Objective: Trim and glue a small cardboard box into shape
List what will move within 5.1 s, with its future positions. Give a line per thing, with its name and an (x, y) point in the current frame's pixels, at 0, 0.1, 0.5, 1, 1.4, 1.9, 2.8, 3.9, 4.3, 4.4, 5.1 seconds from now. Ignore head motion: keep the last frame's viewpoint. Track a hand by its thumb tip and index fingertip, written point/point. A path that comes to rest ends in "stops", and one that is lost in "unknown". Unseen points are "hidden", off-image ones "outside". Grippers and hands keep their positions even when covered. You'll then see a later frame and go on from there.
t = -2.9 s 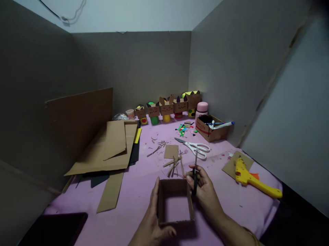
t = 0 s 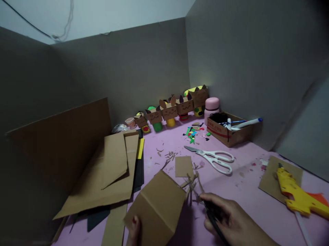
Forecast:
small open cardboard box: hidden hidden (155, 208) (155, 212) (156, 209) (162, 219) (179, 229) (197, 229) outside outside (179, 229)
black-handled scissors: (208, 208) (208, 210) (204, 213) (205, 217) (205, 215) (204, 206) (208, 197) (229, 219) (228, 241) (229, 238) outside
right hand: (201, 225)/(191, 205) (200, 223)/(190, 205) (199, 227)/(191, 206) (198, 225)/(193, 206) (199, 225)/(193, 207) (202, 216)/(193, 199) (199, 207)/(199, 188) (222, 219)/(219, 210) (219, 239)/(220, 240) (217, 232)/(218, 223) outside/(221, 245)

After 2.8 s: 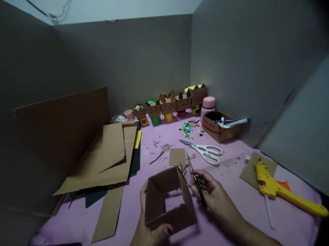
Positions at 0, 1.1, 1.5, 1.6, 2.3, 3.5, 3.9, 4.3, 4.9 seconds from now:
small open cardboard box: (169, 202) (184, 203) (179, 218) (180, 219) (169, 204) (172, 204) (172, 203) (173, 204) (176, 205)
black-handled scissors: (196, 180) (211, 195) (208, 208) (209, 207) (207, 220) (210, 220) (208, 218) (207, 220) (207, 222)
left hand: (170, 227)/(156, 179) (141, 191)/(156, 178) (159, 205)/(175, 194) (163, 214)/(172, 191) (167, 226)/(153, 176) (174, 222)/(153, 177) (174, 224)/(154, 177) (176, 226)/(156, 177) (178, 229)/(159, 177)
right hand: (187, 187)/(189, 173) (206, 196)/(204, 187) (201, 209)/(202, 204) (200, 205)/(202, 194) (218, 241)/(203, 217) (223, 229)/(209, 220) (224, 224)/(204, 216) stops

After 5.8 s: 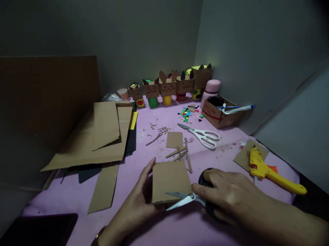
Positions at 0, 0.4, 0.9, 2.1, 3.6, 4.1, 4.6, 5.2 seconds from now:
black-handled scissors: (195, 196) (198, 198) (196, 198) (199, 197) (194, 196) (194, 197) (190, 197) (187, 198)
left hand: (174, 205)/(153, 159) (171, 209)/(153, 160) (171, 211)/(155, 160) (172, 210)/(155, 160) (172, 213)/(155, 162) (172, 214)/(155, 162) (175, 212)/(156, 161) (174, 211)/(156, 162)
right hand: (213, 198)/(194, 193) (211, 193)/(199, 196) (210, 189)/(196, 191) (216, 188)/(206, 195) (211, 186)/(197, 191) (207, 187)/(198, 194) (206, 186)/(193, 193) (201, 186)/(192, 192)

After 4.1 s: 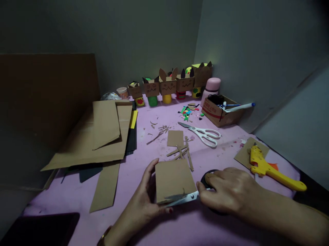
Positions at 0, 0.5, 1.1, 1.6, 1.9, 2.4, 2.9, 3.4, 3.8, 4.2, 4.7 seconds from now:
black-handled scissors: (196, 195) (192, 195) (189, 196) (190, 196) (190, 196) (188, 199) (182, 200) (182, 202) (181, 202) (179, 204) (195, 171)
right hand: (209, 184)/(200, 191) (207, 184)/(195, 190) (203, 184)/(194, 190) (203, 185)/(194, 192) (203, 186)/(194, 193) (201, 187)/(192, 194) (197, 192)/(188, 197) (196, 191)/(186, 197) (195, 194)/(189, 202) (194, 195)/(184, 201) (189, 180)/(193, 174)

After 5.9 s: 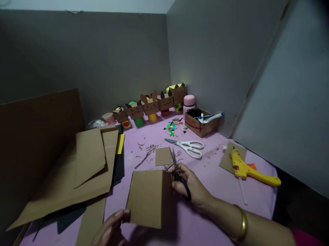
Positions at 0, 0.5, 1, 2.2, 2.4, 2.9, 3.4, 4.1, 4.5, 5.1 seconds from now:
small open cardboard box: (150, 198) (152, 207) (155, 214) (152, 211) (152, 212) (154, 212) (156, 212) (156, 212) (158, 215) (156, 216)
black-handled scissors: (177, 174) (176, 177) (175, 179) (174, 202) (173, 203) (173, 205) (173, 206) (171, 205) (170, 206) (169, 207)
right hand: (168, 187)/(171, 175) (167, 188)/(170, 175) (165, 193)/(168, 179) (187, 222)/(168, 209) (184, 225)/(170, 216) (181, 227)/(176, 222) (182, 225)/(177, 221) (187, 225)/(175, 217) unknown

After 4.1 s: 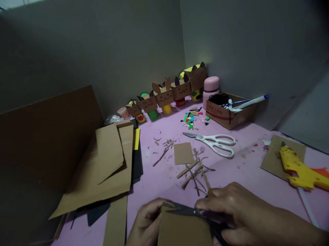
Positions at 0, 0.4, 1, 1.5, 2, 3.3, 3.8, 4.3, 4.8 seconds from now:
small open cardboard box: (185, 229) (187, 232) (184, 234) (184, 233) (186, 231) (187, 235) (187, 234) (185, 230) (177, 225)
black-handled scissors: (199, 213) (199, 215) (197, 218) (196, 217) (196, 216) (192, 218) (194, 217) (198, 199) (204, 208)
left hand: (175, 214)/(178, 211) (182, 219)/(184, 222) (179, 219)/(180, 226) (176, 224)/(177, 215) (177, 217)/(179, 217) (183, 222)/(187, 218) (178, 221)/(186, 216) (175, 215)/(177, 211) (170, 210)/(169, 208)

